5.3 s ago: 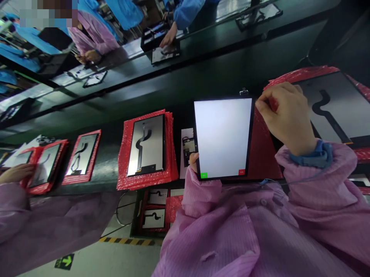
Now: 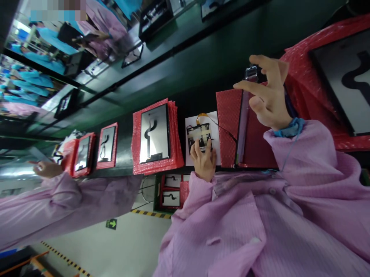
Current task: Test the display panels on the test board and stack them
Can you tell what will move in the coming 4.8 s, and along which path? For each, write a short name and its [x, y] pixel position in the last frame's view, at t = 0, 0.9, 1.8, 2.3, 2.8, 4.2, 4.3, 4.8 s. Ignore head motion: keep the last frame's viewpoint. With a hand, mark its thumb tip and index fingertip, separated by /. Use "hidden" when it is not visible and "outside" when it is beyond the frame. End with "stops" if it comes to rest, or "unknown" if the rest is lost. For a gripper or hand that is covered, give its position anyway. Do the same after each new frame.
display panel with black ribbon cable: [243, 125] [254, 123] [254, 122] [254, 122] [254, 122] [254, 122] [255, 119] [225, 127]
red bubble wrap sleeve: [247, 131] [247, 131] [247, 131] [247, 131] [247, 131] [252, 125] [254, 122] [225, 134]
orange flex cable: [202, 116] [202, 116] [208, 126] [213, 130] [214, 129] [197, 111] stops
left hand: [213, 150]/[210, 140] [224, 162]/[225, 146] [210, 124]/[210, 126] [214, 132]/[214, 135] [215, 130]/[215, 136] [245, 154]/[225, 127] [245, 152]/[217, 124] [207, 142]/[205, 136]
right hand: [254, 99]/[231, 88] [269, 111]/[270, 101] [218, 130]/[220, 126] [222, 132]/[219, 134] [220, 131]/[221, 134] [272, 68]/[267, 73] [280, 59]/[277, 68] [273, 60]/[266, 67]

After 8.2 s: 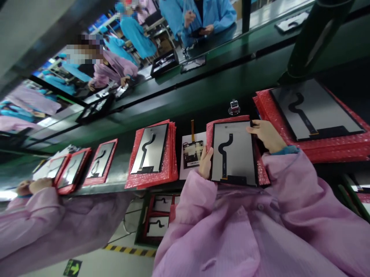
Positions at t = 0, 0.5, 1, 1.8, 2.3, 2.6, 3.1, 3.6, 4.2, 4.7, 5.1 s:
display panel with black ribbon cable: [234, 152] [231, 142] [231, 139] [227, 140] stops
red bubble wrap sleeve: [237, 152] [234, 145] [233, 144] stops
orange flex cable: [193, 130] [193, 130] [193, 130] [184, 125] [192, 125] [197, 126] [199, 129] [199, 130] [199, 131] [203, 136] [204, 138]
right hand: [242, 127]/[243, 126] [238, 120]/[238, 117] [240, 120]/[238, 116] [219, 146]/[219, 131] [219, 147]/[219, 129] [220, 145]/[218, 128] [217, 144]/[219, 125] [217, 145]/[217, 127] [217, 141]/[213, 123] [216, 129]/[213, 141] [213, 139]/[217, 143]

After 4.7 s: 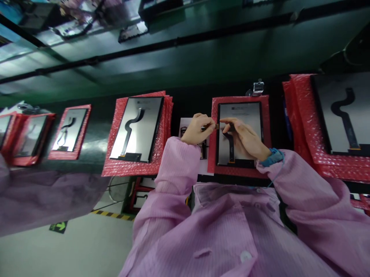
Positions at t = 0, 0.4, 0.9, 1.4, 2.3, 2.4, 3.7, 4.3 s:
display panel with black ribbon cable: [240, 135] [240, 135] [240, 135] [240, 135] [240, 135] [240, 135] [242, 129] [207, 127]
orange flex cable: [213, 125] [214, 128] [215, 129] [216, 129] [204, 127] [204, 127] [204, 127] hidden
left hand: [213, 125]/[211, 131] [215, 130]/[211, 135] [216, 131]/[212, 136] [219, 131]/[215, 136] [206, 157]/[202, 146] [205, 156]/[204, 147] [220, 152]/[218, 146] [193, 118]/[199, 102]
right hand: [234, 121]/[224, 134] [224, 131]/[227, 137] [222, 132]/[223, 137] [222, 133]/[222, 137] [242, 117]/[238, 120] [244, 117]/[240, 120] [266, 160]/[264, 139] [207, 157]/[206, 137]

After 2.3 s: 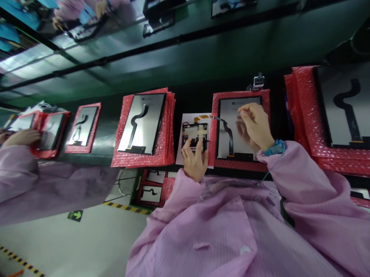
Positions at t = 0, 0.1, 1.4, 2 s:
display panel with black ribbon cable: [239, 129] [239, 129] [239, 122] [206, 121]
left hand: [206, 151]/[202, 140] [206, 150]/[204, 141] [219, 145]/[218, 140] [193, 112]/[199, 97]
right hand: [241, 111]/[238, 114] [243, 111]/[239, 114] [260, 150]/[259, 131] [204, 148]/[205, 131]

